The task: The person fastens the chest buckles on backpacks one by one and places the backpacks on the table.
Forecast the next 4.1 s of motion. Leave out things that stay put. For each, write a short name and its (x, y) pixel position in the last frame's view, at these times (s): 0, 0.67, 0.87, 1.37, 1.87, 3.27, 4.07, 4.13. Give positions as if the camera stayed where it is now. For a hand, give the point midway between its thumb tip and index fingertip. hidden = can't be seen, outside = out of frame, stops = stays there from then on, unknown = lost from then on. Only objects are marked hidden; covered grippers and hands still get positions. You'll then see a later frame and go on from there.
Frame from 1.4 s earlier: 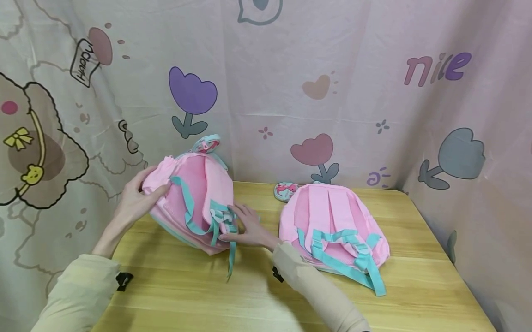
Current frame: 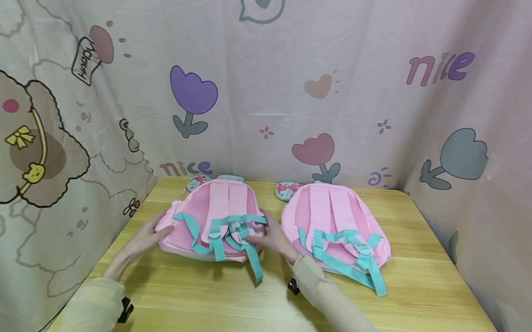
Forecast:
left hand: (163, 219) (165, 224) (170, 220) (201, 217) (208, 213) (205, 229) stops
right hand: (247, 223) (244, 229) (242, 233) (242, 235) (241, 235) (241, 236) (236, 227) (235, 228)

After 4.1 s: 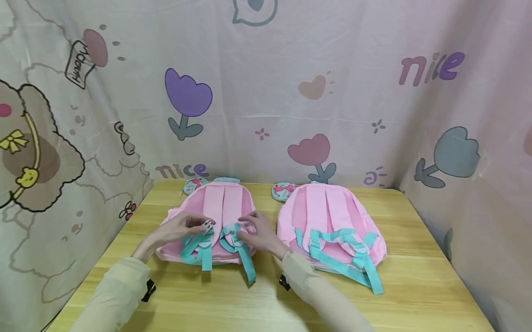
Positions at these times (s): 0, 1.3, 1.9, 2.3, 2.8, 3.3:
right hand: (231, 229) (221, 238) stops

